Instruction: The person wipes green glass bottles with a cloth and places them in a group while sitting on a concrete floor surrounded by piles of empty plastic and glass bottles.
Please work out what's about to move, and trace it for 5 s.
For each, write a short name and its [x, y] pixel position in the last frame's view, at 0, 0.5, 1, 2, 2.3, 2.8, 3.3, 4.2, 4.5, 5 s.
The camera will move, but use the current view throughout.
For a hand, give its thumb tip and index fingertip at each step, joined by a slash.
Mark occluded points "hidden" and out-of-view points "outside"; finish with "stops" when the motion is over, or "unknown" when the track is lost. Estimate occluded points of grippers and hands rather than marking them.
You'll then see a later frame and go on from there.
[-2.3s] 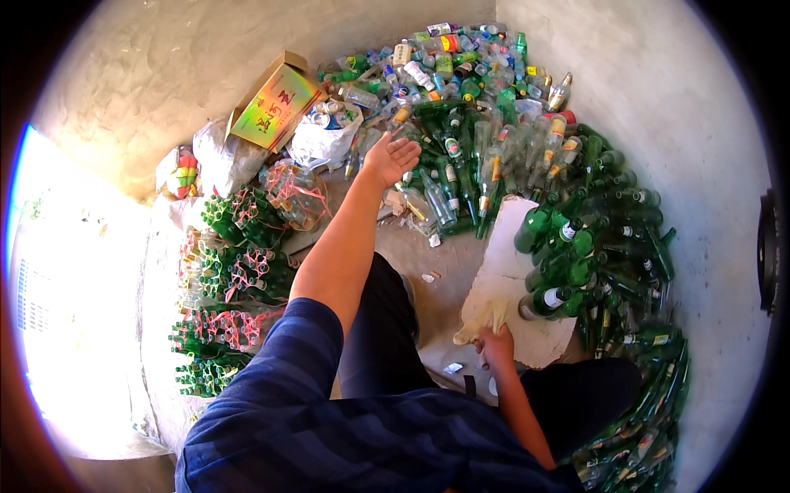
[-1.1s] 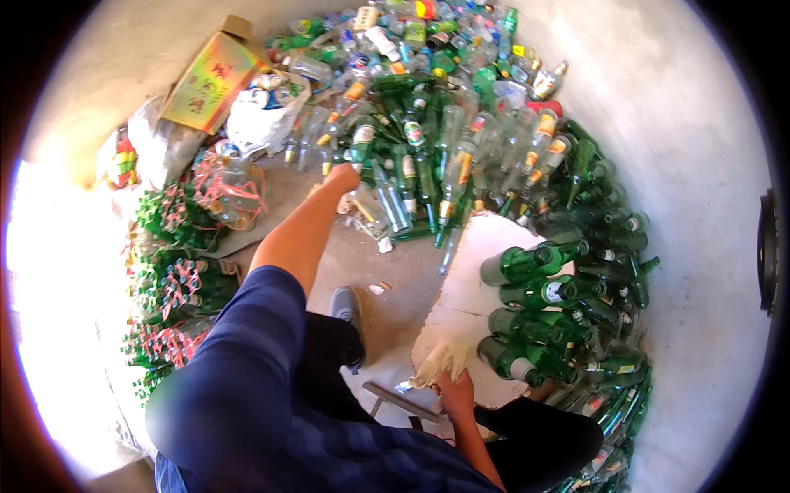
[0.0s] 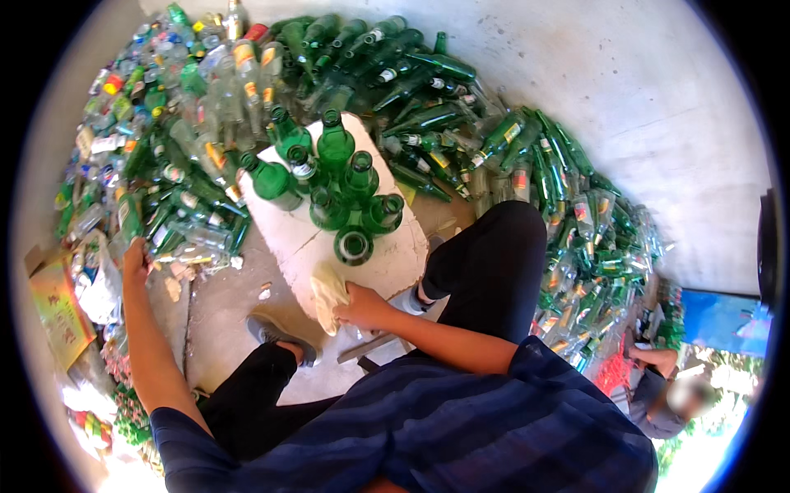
off-white wiping cloth: [327, 296] [314, 300] [275, 261] [285, 270] [260, 286] [257, 267] [252, 246] [247, 273] [218, 233] [233, 252]
green glass bottle with white label: [130, 217] [197, 270] [258, 266] [253, 294] [251, 280] [248, 282] [263, 299] [265, 279] [269, 289] [284, 297]
left hand: [143, 236]/[142, 244] [236, 298]/[244, 308] [311, 317]/[293, 325] [308, 318]/[309, 319] [300, 307]/[286, 312] [303, 314]/[286, 318] [314, 310]/[307, 308] [302, 313]/[284, 312] [299, 323]/[283, 324] [349, 345]/[346, 338]
right hand: [336, 310]/[339, 296] [324, 307]/[308, 301] [260, 310]/[267, 261] [293, 270]/[292, 271] [281, 318]/[270, 293] [234, 269]/[235, 234] [236, 228]/[229, 219] [240, 289]/[237, 259] [210, 243]/[209, 236] [234, 258]/[203, 245]

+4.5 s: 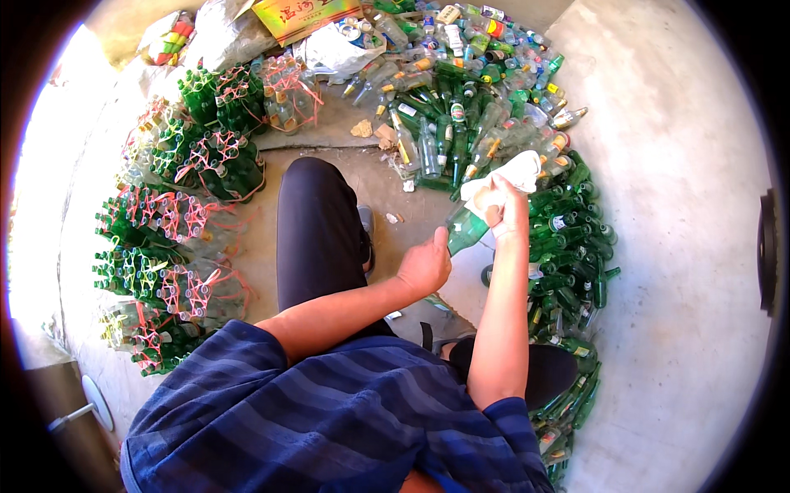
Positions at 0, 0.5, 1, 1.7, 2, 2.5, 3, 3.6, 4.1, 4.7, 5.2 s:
off-white wiping cloth: [506, 180] [542, 202] [515, 188] [476, 208] [490, 202] [455, 219] [460, 261] [446, 251] [455, 286] [467, 291] [488, 298]
green glass bottle with white label: [469, 226] [497, 239] [476, 233] [481, 190] [479, 209] [473, 199] [452, 226] [433, 205] [444, 225] [459, 243] [460, 251]
left hand: [443, 256]/[439, 243] [471, 297]/[471, 293] [440, 257]/[439, 236] [451, 238]/[446, 219] [446, 247]/[438, 231] [441, 245]/[435, 243] [455, 185]/[453, 188] [443, 168]/[436, 169] [457, 197]/[456, 204] [456, 263]/[479, 255] [461, 262]/[478, 243]
right hand: [499, 175]/[498, 173] [548, 204]/[532, 179] [508, 190]/[508, 179] [470, 205]/[470, 198] [482, 195]/[500, 194] [436, 215]/[441, 208] [450, 269]/[444, 253] [436, 266]/[447, 256] [456, 272]/[437, 277] [465, 280]/[454, 280] [488, 286]/[473, 295]

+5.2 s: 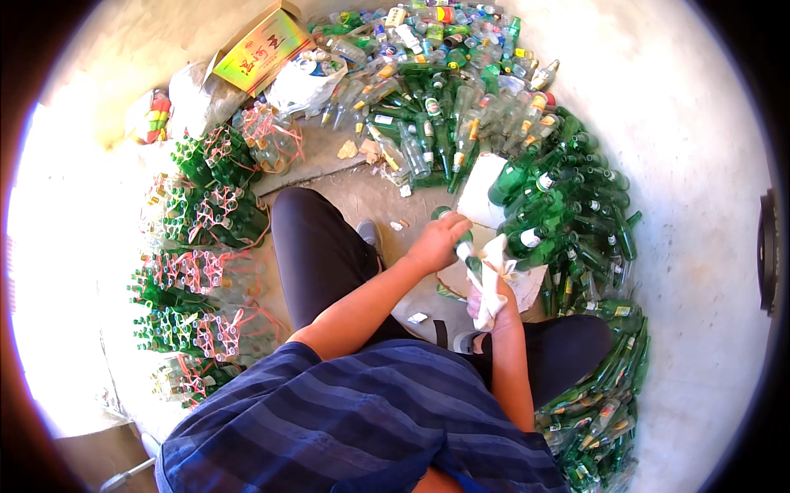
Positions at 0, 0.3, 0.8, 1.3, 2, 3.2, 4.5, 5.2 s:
off-white wiping cloth: [491, 277] [476, 276] [447, 270] [448, 272] [443, 271] [462, 278] [461, 292] [462, 293]
green glass bottle with white label: [458, 239] [441, 209] [490, 196] [498, 195] stops
clear glass bottle: [413, 153] [413, 153] [413, 153] [413, 153] [413, 153] [413, 153] [408, 117] [415, 110]
left hand: [459, 249]/[469, 226] [454, 221]/[445, 196] [487, 211]/[482, 182] [495, 210]/[493, 186] [500, 213]/[502, 178] [439, 201]/[439, 198] [407, 146]/[407, 145] [429, 167]/[423, 173]
right hand: [488, 266]/[475, 278] [463, 281]/[462, 280] [447, 286]/[453, 281] [446, 285]/[453, 280] [442, 287]/[450, 285] [455, 287]/[458, 284] [452, 293]/[454, 295] [451, 293]/[454, 295]

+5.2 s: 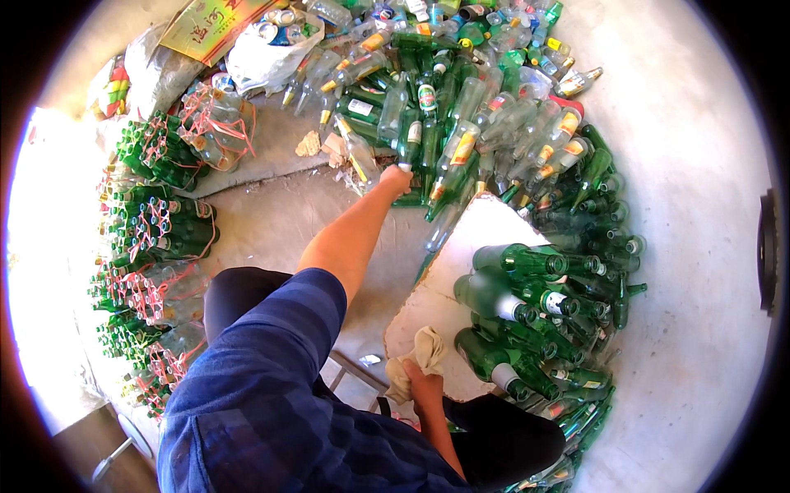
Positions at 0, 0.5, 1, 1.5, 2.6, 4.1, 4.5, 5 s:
off-white wiping cloth: [418, 359] [419, 350] [427, 335] [444, 308] [380, 341] [451, 269] [477, 275] [383, 326]
green glass bottle with white label: [411, 138] [409, 176] [395, 234] [406, 338] [400, 352] [412, 352] [429, 358] [354, 308]
left hand: [413, 173]/[405, 179] [411, 197]/[410, 202] [398, 270]/[404, 268] [405, 378]/[407, 357] [412, 386]/[408, 368] [381, 354]/[373, 331] [384, 354]/[380, 333] [385, 339]/[383, 319]
right hand: [406, 362]/[410, 356] [408, 358]/[409, 359] [414, 343]/[418, 332] [441, 314]/[416, 302] [415, 332]/[397, 311] [422, 286]/[441, 263] [435, 270]/[434, 256] [339, 333]/[357, 300]

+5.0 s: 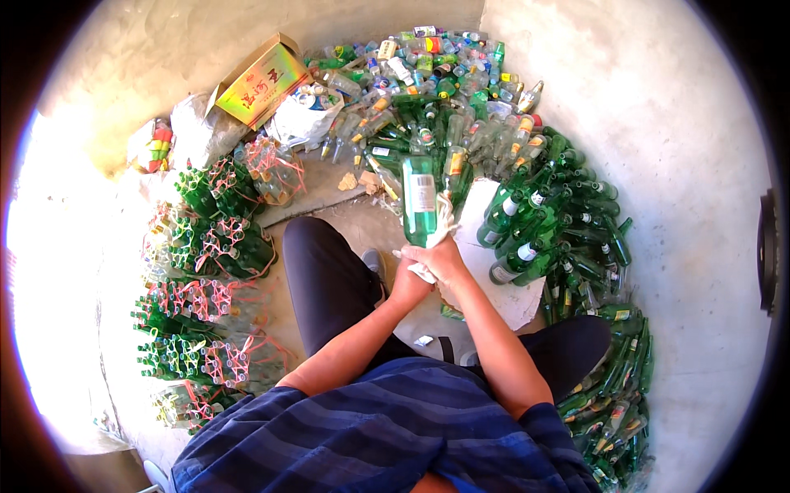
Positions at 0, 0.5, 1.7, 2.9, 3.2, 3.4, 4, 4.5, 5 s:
off-white wiping cloth: [436, 240] [456, 256] [487, 275] [514, 292] [525, 296] [530, 298] [538, 306] [498, 304] [566, 293]
green glass bottle with white label: [420, 203] [436, 218] [453, 247] [483, 239] [491, 234] [495, 234] [495, 242] stops
left hand: [438, 270]/[433, 256] [441, 219]/[453, 210] [436, 253]/[433, 231] [490, 259]/[482, 231] [491, 258]/[485, 224] [494, 258]/[485, 225] [471, 253]/[463, 243] [494, 306]/[497, 295] [490, 297]/[490, 294]
right hand: [408, 248]/[415, 230] [431, 271]/[433, 257] [478, 281]/[483, 271] [503, 290]/[506, 288] [510, 292]/[514, 290] [515, 295]/[519, 292] [529, 296]/[529, 296] [506, 295]/[484, 288] [556, 287]/[555, 286]

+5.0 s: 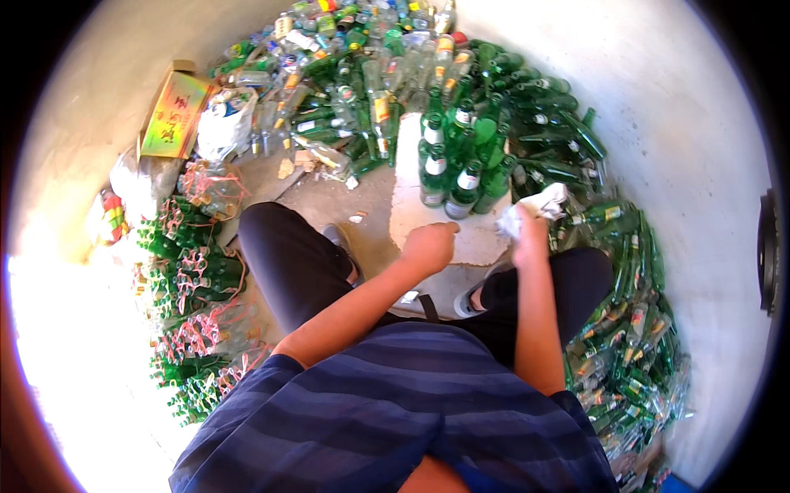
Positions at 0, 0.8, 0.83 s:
left hand: [451, 238]/[452, 234] [533, 383]/[541, 373] [528, 362]/[534, 347]
right hand: [523, 204]/[523, 203] [544, 193]/[548, 190] [548, 195]/[551, 192]

